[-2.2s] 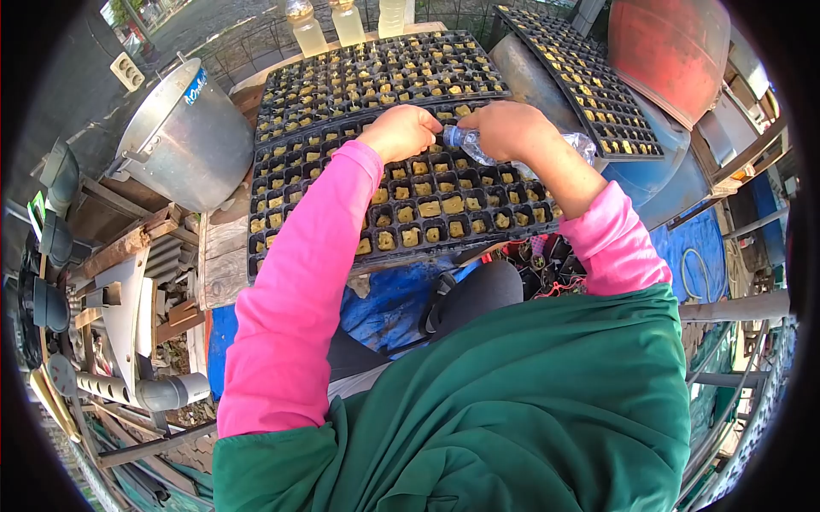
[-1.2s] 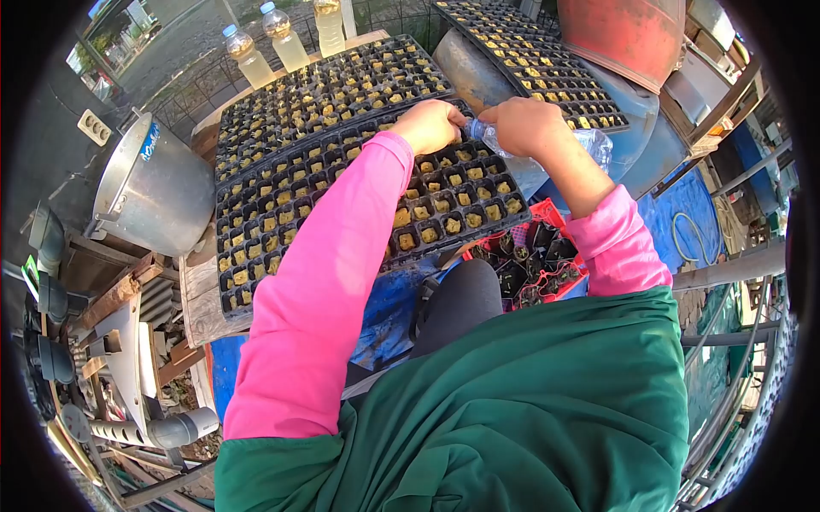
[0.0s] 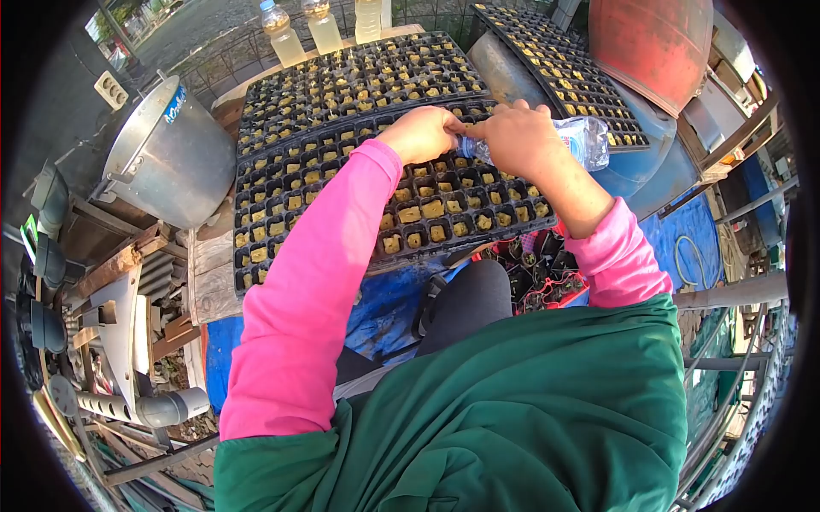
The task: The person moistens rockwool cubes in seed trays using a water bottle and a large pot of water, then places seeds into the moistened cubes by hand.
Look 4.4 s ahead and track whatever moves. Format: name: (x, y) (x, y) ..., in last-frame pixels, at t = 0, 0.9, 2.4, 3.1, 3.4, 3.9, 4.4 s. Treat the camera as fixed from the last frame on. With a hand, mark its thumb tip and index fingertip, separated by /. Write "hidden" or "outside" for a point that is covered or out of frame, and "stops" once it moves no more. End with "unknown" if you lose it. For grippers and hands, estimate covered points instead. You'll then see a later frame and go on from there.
clear plastic water bottle: (545, 145) (423, 136) (239, 105) (118, 114) (132, 130) (144, 140) hidden
large metal pot: (173, 154) (173, 154) (173, 154) (173, 154) (173, 154) (173, 154) (161, 168)
left hand: (452, 142)/(459, 135) (334, 165)/(351, 153) (171, 119)/(178, 103) (105, 142)/(103, 135) (121, 159)/(122, 160) (126, 157)/(126, 157) (130, 168)/(131, 177)
right hand: (503, 141)/(478, 133) (377, 153)/(359, 151) (218, 105)/(195, 97) (83, 108)/(81, 94) (122, 115)/(120, 98) (155, 149)/(143, 135) (142, 174)/(131, 164)

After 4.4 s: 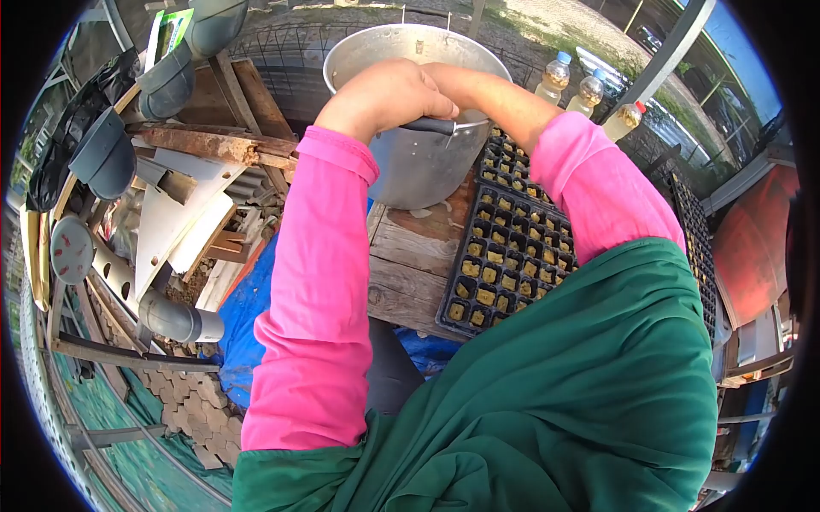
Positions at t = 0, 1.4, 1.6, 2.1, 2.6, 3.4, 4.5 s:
clear plastic water bottle: hidden hidden hidden hidden hidden (419, 43) (475, 33)
left hand: (451, 111)/(429, 116) (450, 153)/(432, 149) (451, 151)/(431, 148) (451, 151)/(433, 147) (447, 150)/(431, 148) (448, 123)/(428, 126) (436, 92)/(433, 101)
right hand: (412, 114)/(394, 87) (377, 133)/(348, 113) (377, 136)/(347, 116) (380, 144)/(346, 127) (385, 148)/(346, 130) (421, 36)/(430, 16) (514, 3)/outside

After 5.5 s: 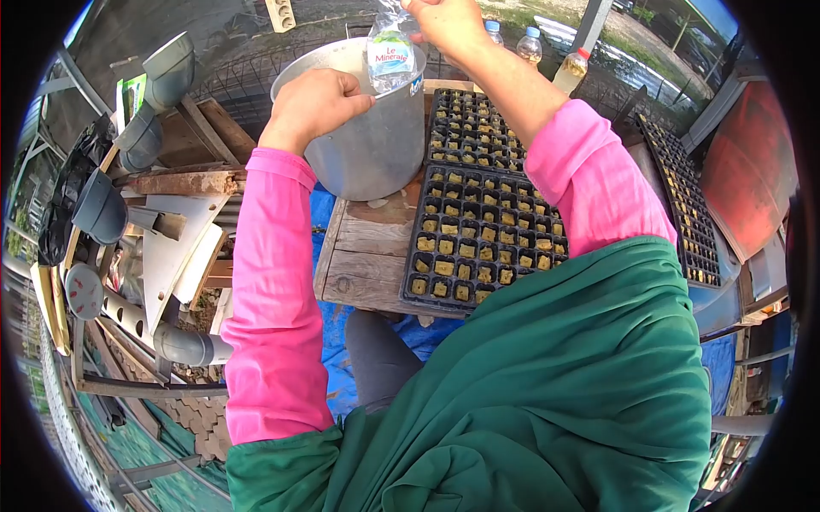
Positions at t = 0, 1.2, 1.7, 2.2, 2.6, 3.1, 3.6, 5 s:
clear plastic water bottle: (392, 45) (487, 62) (521, 169) (516, 200) (511, 203) (510, 202) (527, 205) (567, 226)
left hand: (370, 103)/(345, 109) (394, 83)/(381, 73) (431, 112)/(437, 93) (424, 193)/(424, 186) (433, 199)/(434, 194) (435, 199)/(434, 196) (452, 196)/(455, 195) (490, 206)/(494, 204)
right hand: (408, 8)/outside (484, 12)/outside (505, 149)/(482, 118) (506, 192)/(473, 175) (491, 201)/(462, 187) (489, 200)/(462, 188) (508, 206)/(479, 186) (552, 227)/(525, 206)

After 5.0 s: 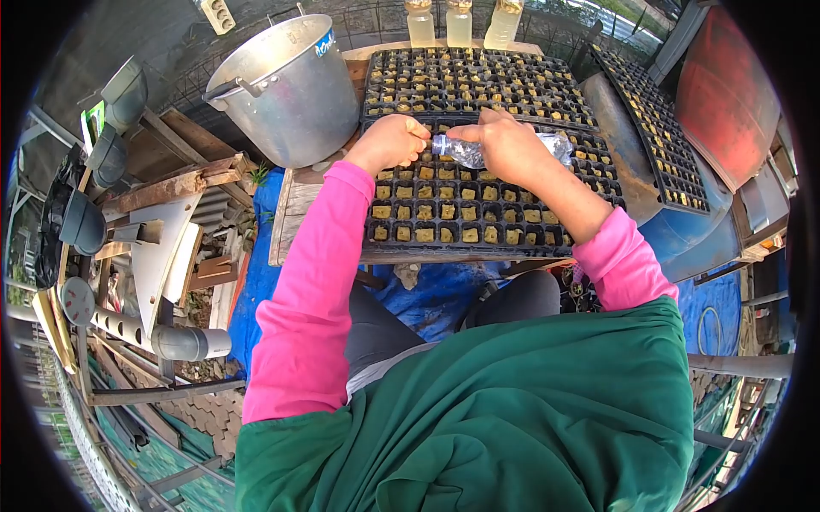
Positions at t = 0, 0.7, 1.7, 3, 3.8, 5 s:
clear plastic water bottle: (504, 150) (462, 147) (481, 147) (550, 164) (575, 171) (625, 194)
left hand: (421, 145)/(428, 144) (374, 153)/(380, 154) (406, 154)/(412, 150) (480, 152)/(484, 149) (509, 154)/(512, 152) (569, 166)/(571, 166)
right hand: (486, 153)/(453, 137) (438, 154)/(407, 143) (459, 151)/(431, 142) (531, 157)/(506, 143) (559, 166)/(533, 148) (614, 189)/(594, 166)

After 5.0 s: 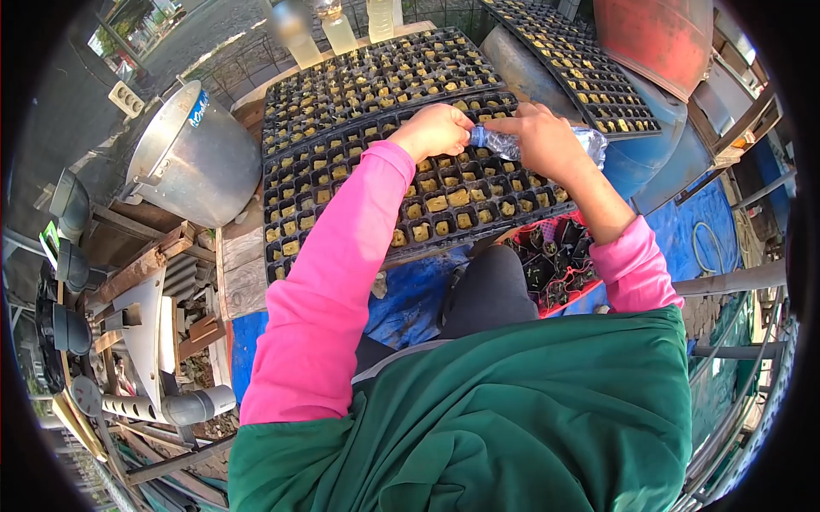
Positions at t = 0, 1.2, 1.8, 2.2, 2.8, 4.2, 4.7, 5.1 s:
clear plastic water bottle: (538, 145) (598, 159) (597, 167) (601, 166) (594, 164) (549, 157) (523, 155) (499, 156)
left hand: (467, 136)/(473, 135) (531, 138)/(533, 132) (519, 146)/(524, 140) (525, 146)/(528, 139) (516, 146)/(519, 138) (477, 149)/(482, 143) (452, 155)/(460, 147) (425, 160)/(436, 152)
right hand: (524, 143)/(493, 126) (587, 148)/(563, 130) (587, 156)/(560, 139) (590, 156)/(564, 138) (583, 155)/(556, 138) (535, 154)/(501, 138) (508, 155)/(471, 141) (479, 157)/(444, 147)

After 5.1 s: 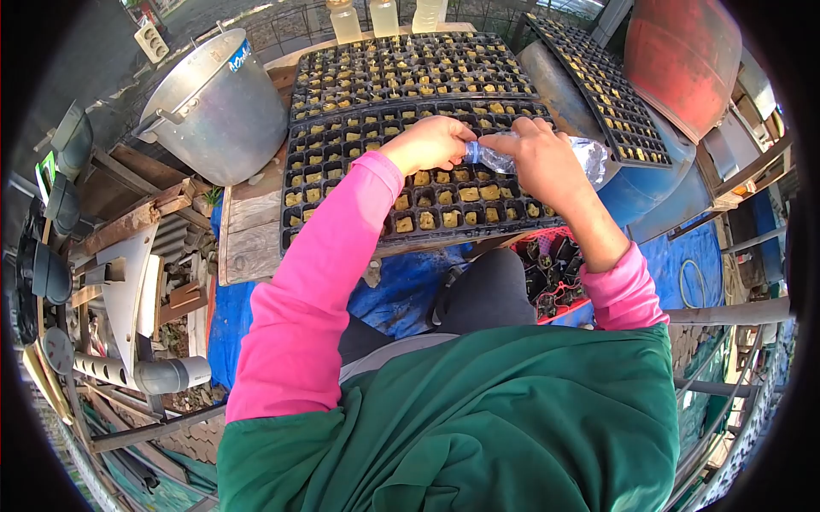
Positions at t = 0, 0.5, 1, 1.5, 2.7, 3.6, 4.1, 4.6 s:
clear plastic water bottle: (539, 159) (507, 154) (481, 151) (453, 149) (379, 148) (351, 164) (356, 167) (379, 160)
left hand: (465, 151)/(474, 145) (431, 150)/(439, 142) (403, 151)/(411, 143) (378, 155)/(387, 145) (310, 159)/(318, 148) (296, 164)/(304, 153) (302, 164)/(311, 153) (315, 160)/(323, 151)
right hand: (521, 156)/(489, 141) (490, 155)/(456, 140) (460, 152)/(429, 141) (433, 154)/(402, 146) (349, 158)/(327, 158) (334, 174)/(301, 180) (333, 182)/(307, 181) (355, 179)/(330, 179)

